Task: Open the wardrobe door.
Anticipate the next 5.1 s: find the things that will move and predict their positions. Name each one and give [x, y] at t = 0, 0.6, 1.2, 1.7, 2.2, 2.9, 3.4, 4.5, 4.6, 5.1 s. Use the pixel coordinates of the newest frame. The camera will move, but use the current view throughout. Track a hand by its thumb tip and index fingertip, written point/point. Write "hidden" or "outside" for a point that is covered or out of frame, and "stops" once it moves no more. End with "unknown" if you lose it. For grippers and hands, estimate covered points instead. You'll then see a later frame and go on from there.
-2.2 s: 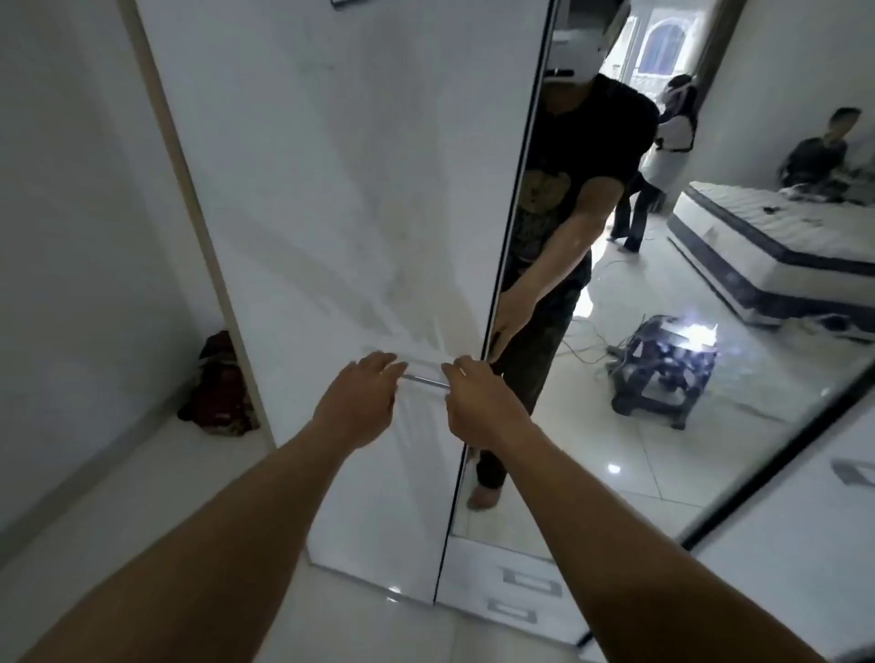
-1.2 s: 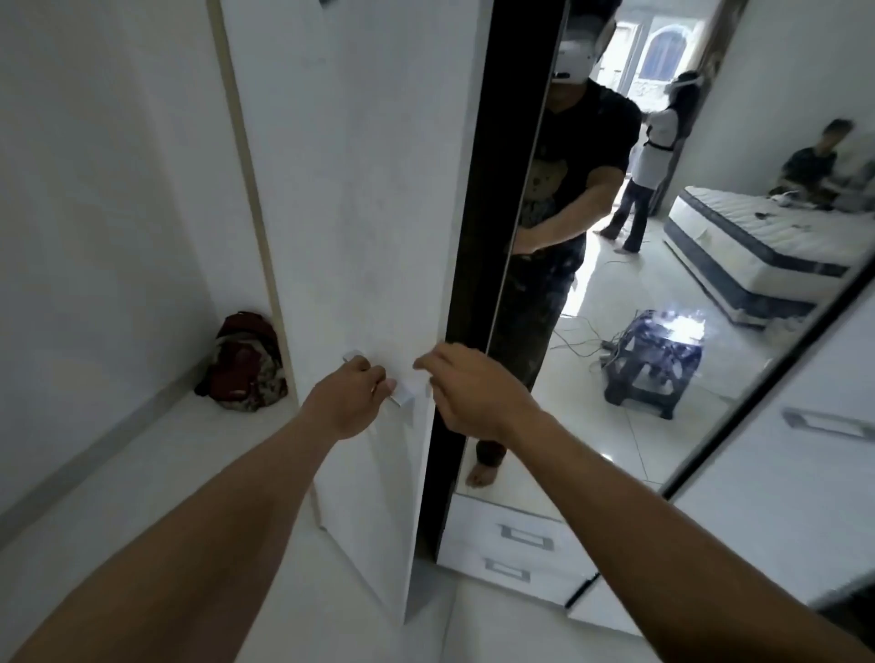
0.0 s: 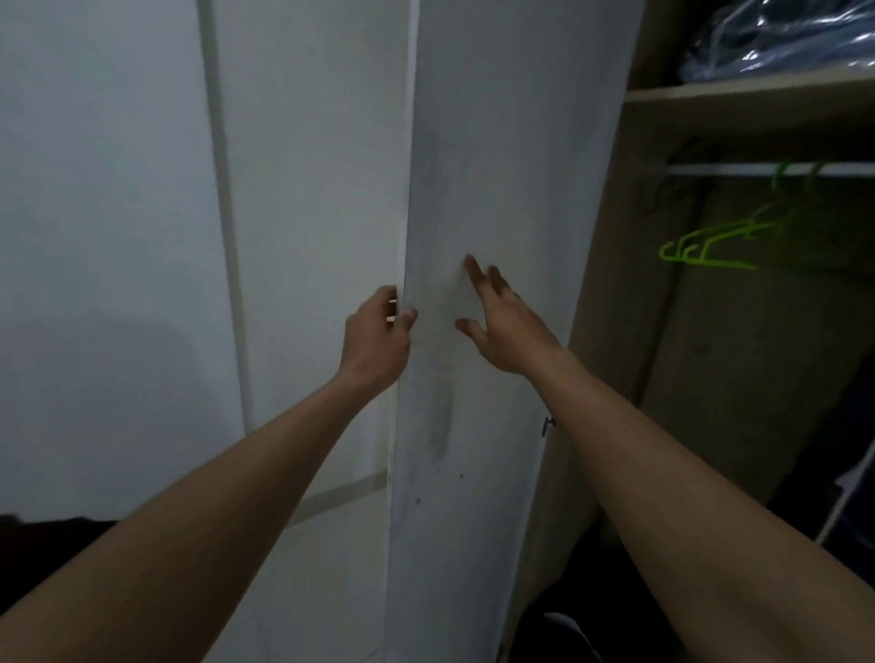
white wardrobe door: [492, 301] [490, 245] [483, 252] [576, 236] stops
left hand: [408, 304]/[409, 294] [378, 289]/[366, 226] [405, 295]/[417, 230] [612, 351]/[631, 319] outside outside outside unknown
right hand: [457, 318]/[474, 256] [454, 311]/[452, 254] [478, 311]/[477, 261] [698, 348]/[697, 306] outside outside outside unknown

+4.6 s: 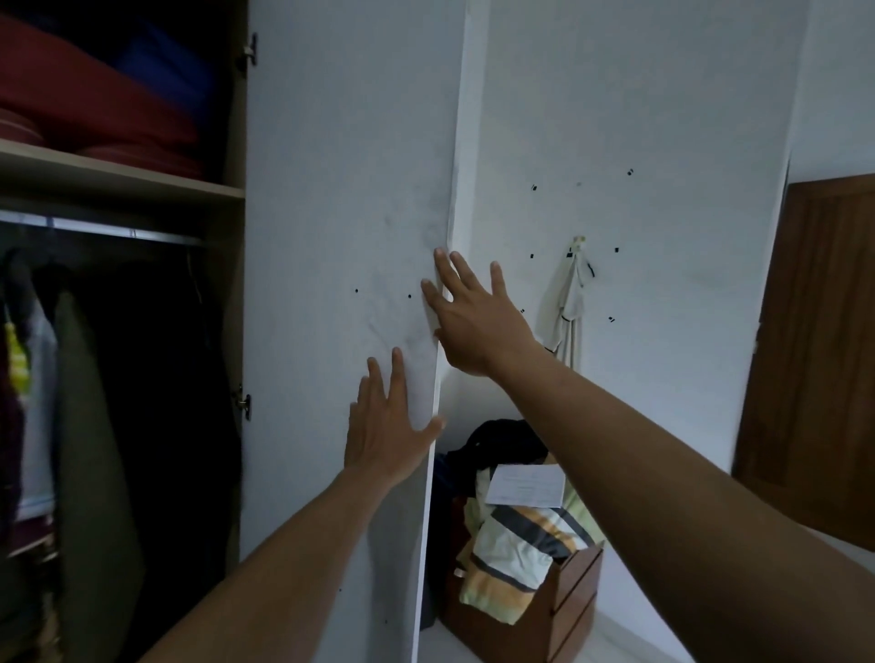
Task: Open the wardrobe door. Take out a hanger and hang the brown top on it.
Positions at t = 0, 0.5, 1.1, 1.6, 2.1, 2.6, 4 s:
mirrored wardrobe door: [344, 328] [353, 334] [276, 278] stops
left hand: [450, 413]/[394, 348] [346, 370]/[326, 329] outside outside outside outside outside
right hand: [439, 323]/[431, 270] [370, 312]/[365, 269] outside outside outside outside outside

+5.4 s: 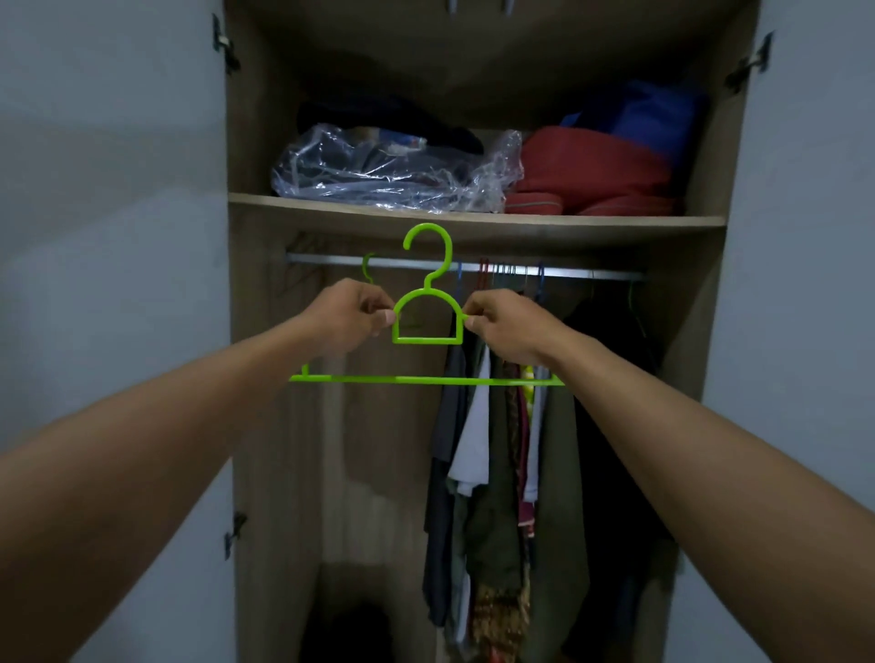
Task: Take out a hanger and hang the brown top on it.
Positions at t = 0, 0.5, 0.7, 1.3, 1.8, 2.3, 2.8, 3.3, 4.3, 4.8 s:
green plastic hanger: [428, 325] [350, 362] [195, 430] hidden hidden hidden hidden hidden hidden hidden
left hand: [398, 317]/[395, 321] [286, 355]/[288, 355] [35, 515]/[51, 464] unknown
right hand: [464, 318]/[462, 324] [407, 352]/[406, 359] [297, 405]/[293, 407] unknown

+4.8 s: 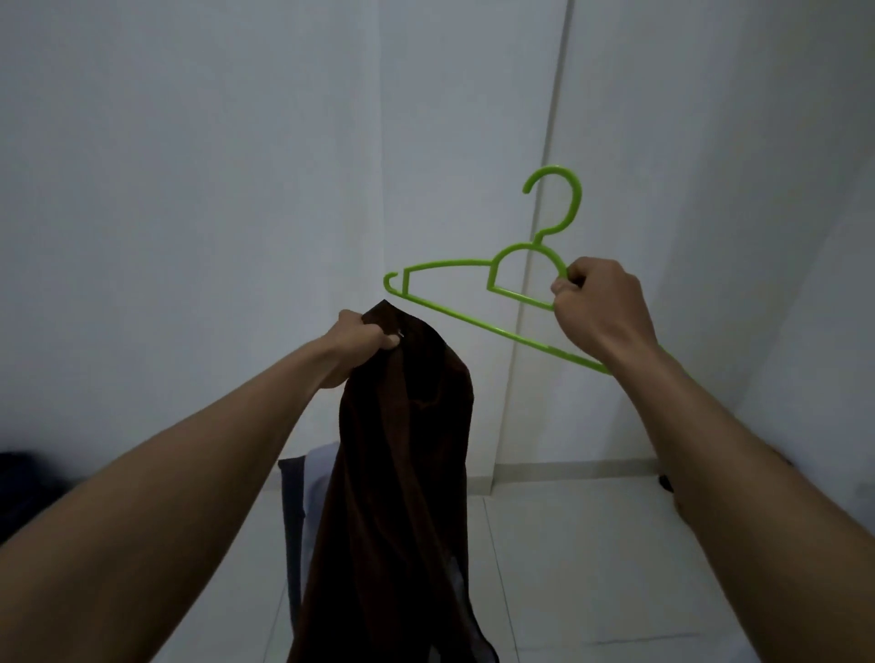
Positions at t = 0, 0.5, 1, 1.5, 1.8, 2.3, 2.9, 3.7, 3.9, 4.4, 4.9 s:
green plastic hanger: [526, 284] [600, 210] [650, 214] [669, 266] [676, 256] [639, 215] [634, 226] [680, 219] [698, 212] [726, 210] [628, 222]
brown long-sleeved top: [396, 492] [355, 468] [259, 538] [260, 578] [313, 562] [332, 544] [278, 531] [334, 534] [329, 531] [250, 542] [247, 549]
left hand: [396, 338]/[380, 338] [322, 226]/[339, 249] [268, 223]/[285, 240] [279, 259]/[262, 308] [299, 275]/[319, 292] [322, 238]/[334, 253] [294, 226]/[310, 233] [260, 272]/[321, 265] [262, 247]/[309, 252] [291, 175]/[310, 209] [301, 188]/[320, 223]
right hand: [564, 276]/[559, 294] [670, 191]/[658, 218] [753, 192]/[729, 237] [785, 246]/[765, 291] [767, 233]/[749, 272] [732, 187]/[703, 219] [738, 205]/[694, 231] [804, 179]/[773, 221] [827, 186]/[783, 226] [873, 180]/[813, 215] [721, 198]/[696, 232]

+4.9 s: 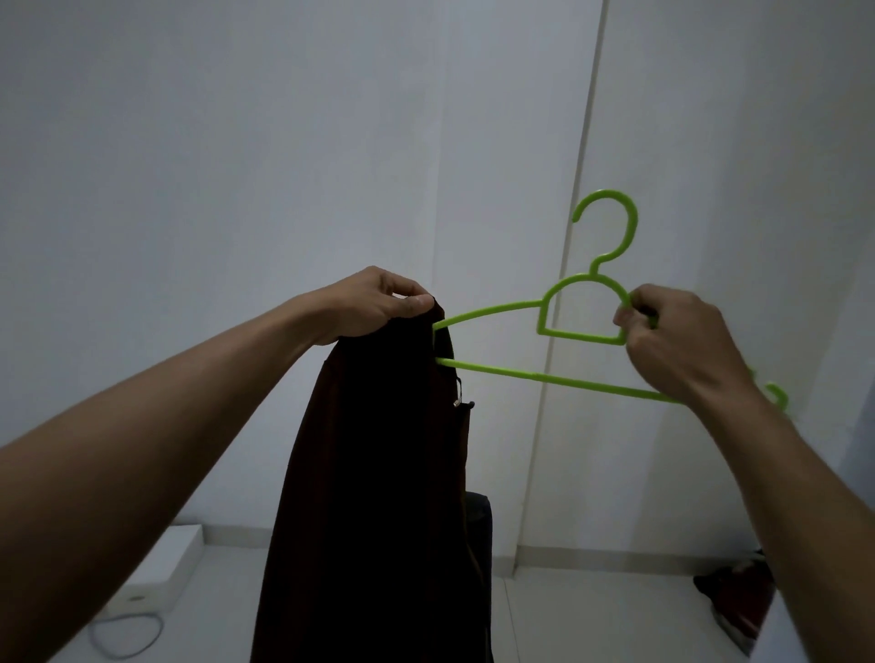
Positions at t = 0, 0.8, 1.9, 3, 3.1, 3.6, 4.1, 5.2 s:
green plastic hanger: [585, 320] [470, 354] [416, 317] [425, 353] [431, 354] [470, 334] [504, 322] [503, 322]
brown long-sleeved top: [372, 492] [393, 502] [371, 479] [404, 502] [409, 506] [444, 509] [476, 498] [483, 530]
left hand: [432, 297]/[436, 313] [467, 298]/[469, 314] [391, 275]/[392, 292] [416, 303]/[419, 317] [424, 302]/[426, 319] [386, 386]/[405, 330] [373, 304]/[382, 315] [364, 360]/[383, 336]
right hand: [625, 311]/[617, 326] [524, 373]/[534, 368] [548, 373]/[544, 361] [518, 378]/[527, 390] [506, 374]/[516, 386] [554, 346]/[552, 355] [593, 346]/[582, 351] [617, 351]/[615, 370]

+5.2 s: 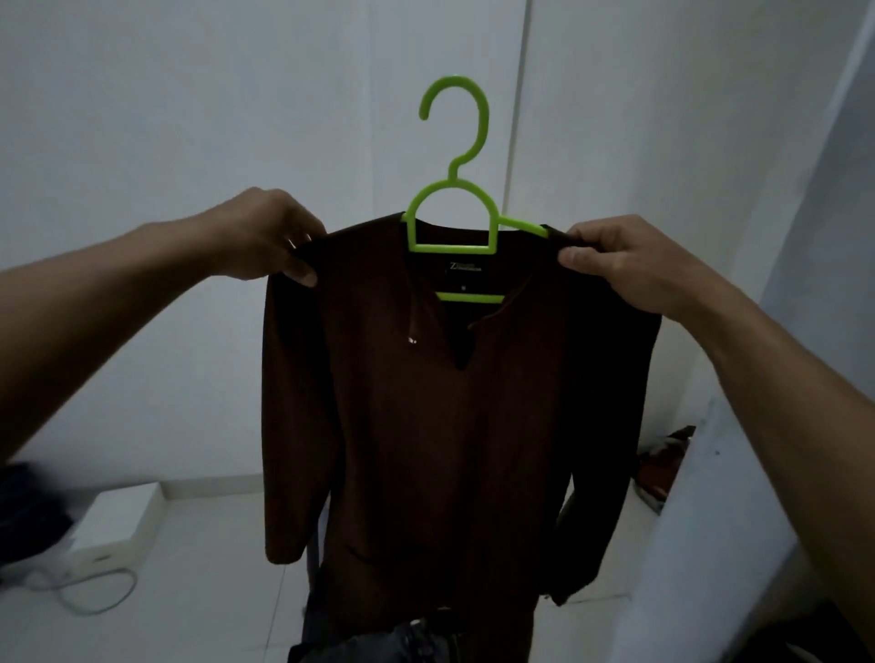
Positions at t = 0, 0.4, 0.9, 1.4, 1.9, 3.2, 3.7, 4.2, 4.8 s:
green plastic hanger: [451, 232] [445, 235] [452, 258] [505, 228] [755, 277] outside outside outside outside
brown long-sleeved top: [444, 431] [405, 445] [404, 461] [448, 449] [633, 534] outside outside outside outside
left hand: [309, 283]/[327, 257] [250, 246]/[303, 252] [365, 247]/[373, 261] [411, 225]/[418, 234] [640, 262]/[651, 266] outside outside outside outside
right hand: [561, 253]/[559, 272] [556, 270]/[550, 291] [503, 273]/[499, 284] [641, 270]/[626, 292] outside unknown

